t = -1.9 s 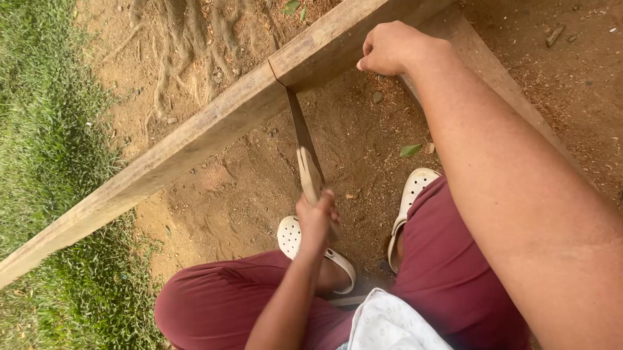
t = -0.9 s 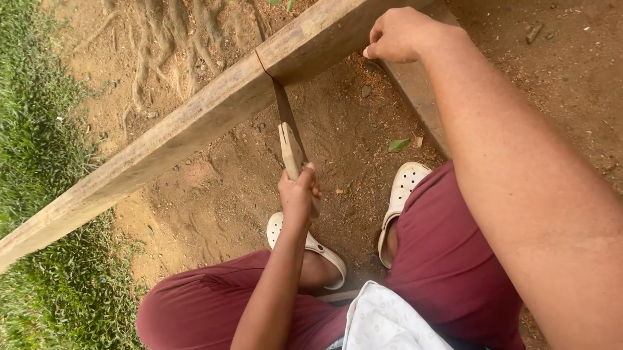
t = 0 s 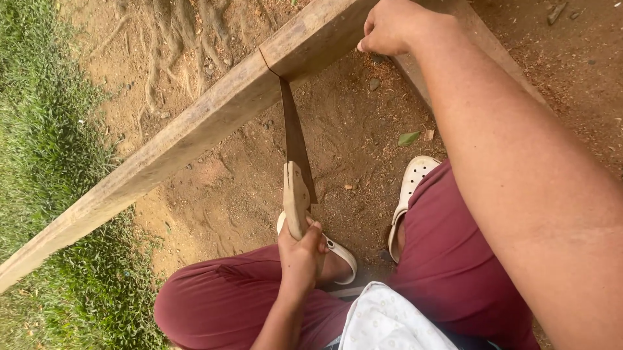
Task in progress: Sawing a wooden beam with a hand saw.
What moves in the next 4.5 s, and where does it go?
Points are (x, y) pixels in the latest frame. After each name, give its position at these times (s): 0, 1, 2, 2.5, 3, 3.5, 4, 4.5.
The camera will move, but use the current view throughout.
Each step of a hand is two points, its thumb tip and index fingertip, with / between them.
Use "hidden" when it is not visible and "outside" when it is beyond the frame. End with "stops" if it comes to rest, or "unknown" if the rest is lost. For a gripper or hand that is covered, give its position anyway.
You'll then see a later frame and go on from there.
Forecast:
hand saw with wooden handle: (296, 156) (271, 83) (293, 158) (279, 117) (264, 81) (277, 118) (296, 159) (292, 136)
left hand: (317, 218)/(311, 215) (302, 132)/(298, 124) (322, 225)/(314, 221) (312, 172)/(307, 168) (299, 124)/(295, 121) (305, 171)/(301, 162) (329, 222)/(320, 219) (326, 195)/(320, 192)

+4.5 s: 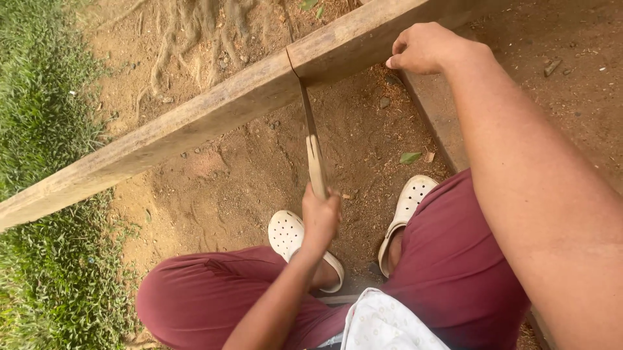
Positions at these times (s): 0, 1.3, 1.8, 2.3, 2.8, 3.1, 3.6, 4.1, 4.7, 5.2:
hand saw with wooden handle: (311, 133) (313, 157) (308, 153) (292, 93) (302, 116) (307, 136) (288, 90) (301, 107) (299, 126) (312, 159)
left hand: (336, 194)/(330, 190) (335, 228)/(326, 224) (329, 222)/(322, 215) (319, 140)/(314, 134) (323, 171)/(318, 166) (336, 196)/(328, 194) (315, 135)/(310, 131) (324, 159)/(319, 153) (321, 183)/(316, 178) (334, 224)/(326, 219)
right hand: (389, 67)/(395, 55) (385, 64)/(391, 52) (394, 60)/(399, 53) (395, 64)/(402, 53) (392, 64)/(400, 49) (393, 66)/(400, 54) (395, 62)/(401, 51) (399, 64)/(403, 51) (396, 67)/(403, 52) (402, 63)/(408, 52)

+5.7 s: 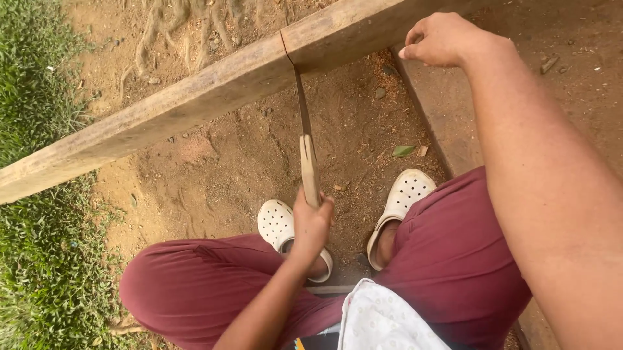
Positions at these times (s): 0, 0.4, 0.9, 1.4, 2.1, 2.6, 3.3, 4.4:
hand saw with wooden handle: (307, 132) (291, 82) (305, 115) (306, 149) (295, 135) (311, 179) (349, 168) (333, 174)
left hand: (330, 199)/(322, 194) (318, 134)/(311, 127) (328, 175)/(323, 174) (331, 212)/(324, 210) (339, 194)/(322, 192) (327, 272)/(327, 241) (216, 167)/(222, 151) (194, 150)/(190, 149)
right hand: (401, 57)/(408, 45) (407, 53)/(413, 38) (412, 53)/(419, 43) (413, 53)/(420, 43) (404, 80)/(410, 71) (340, 217)/(346, 208) (374, 231)/(380, 228) (359, 238)/(373, 247)

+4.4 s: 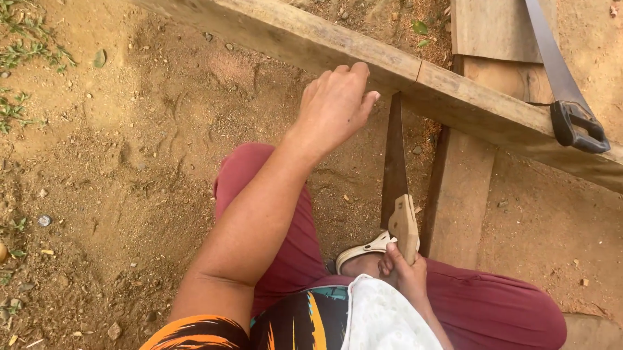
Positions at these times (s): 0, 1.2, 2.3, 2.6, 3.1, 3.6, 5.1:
hand saw with wooden handle: (397, 190) (408, 138) (400, 153) (408, 136) (409, 127) (405, 173) (404, 164)
left hand: (371, 97)/(354, 88) (375, 99)/(359, 88) (383, 103)/(368, 88) (381, 103)/(366, 93) (380, 104)/(364, 94) (377, 102)/(362, 93) (387, 108)/(370, 97)
right hand: (390, 246)/(391, 257) (397, 181)/(397, 183) (394, 197)/(393, 203) (401, 177)/(400, 183) (405, 168)/(403, 171) (401, 225)/(402, 231) (395, 215)/(397, 217)

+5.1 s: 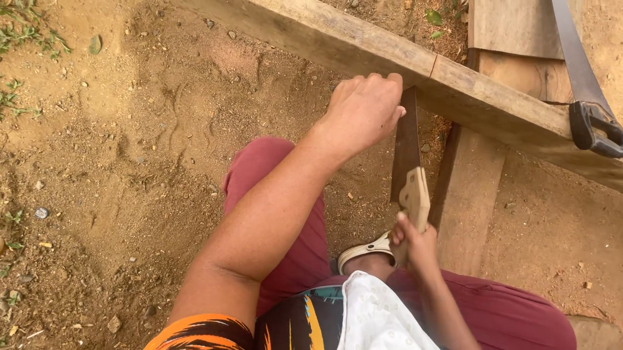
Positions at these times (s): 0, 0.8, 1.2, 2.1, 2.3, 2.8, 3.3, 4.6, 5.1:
hand saw with wooden handle: (408, 165) (416, 142) (413, 166) (412, 188) (411, 148) (408, 172) (422, 105) (412, 147) (408, 179)
left hand: (401, 108)/(384, 96) (399, 119)/(384, 105) (396, 121)/(381, 107) (392, 121)/(376, 108) (395, 124)/(382, 106) (394, 126)/(379, 112) (400, 124)/(389, 108) (396, 141)/(382, 123) (392, 138)/(376, 123)
right hand: (397, 216)/(397, 218) (406, 190)/(406, 195) (401, 217)/(402, 218) (396, 246)/(397, 250) (403, 195)/(404, 198) (396, 227)/(397, 226) (409, 144)/(410, 146) (404, 196)/(404, 196) (399, 239)/(400, 242)

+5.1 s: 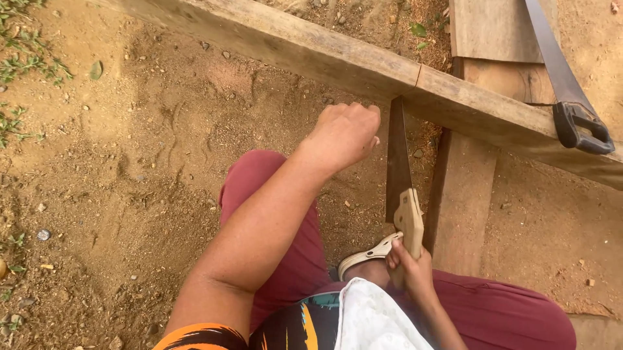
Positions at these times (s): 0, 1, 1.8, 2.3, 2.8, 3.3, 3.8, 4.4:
hand saw with wooden handle: (399, 183) (398, 198) (403, 187) (404, 117) (396, 194) (404, 111) (392, 183) (404, 114)
right hand: (394, 242)/(395, 245) (399, 258)/(402, 267) (399, 242)/(400, 249) (395, 156)/(397, 156) (395, 250)/(394, 253) (396, 150)/(397, 151) (388, 238)/(389, 246) (393, 156)/(395, 155)

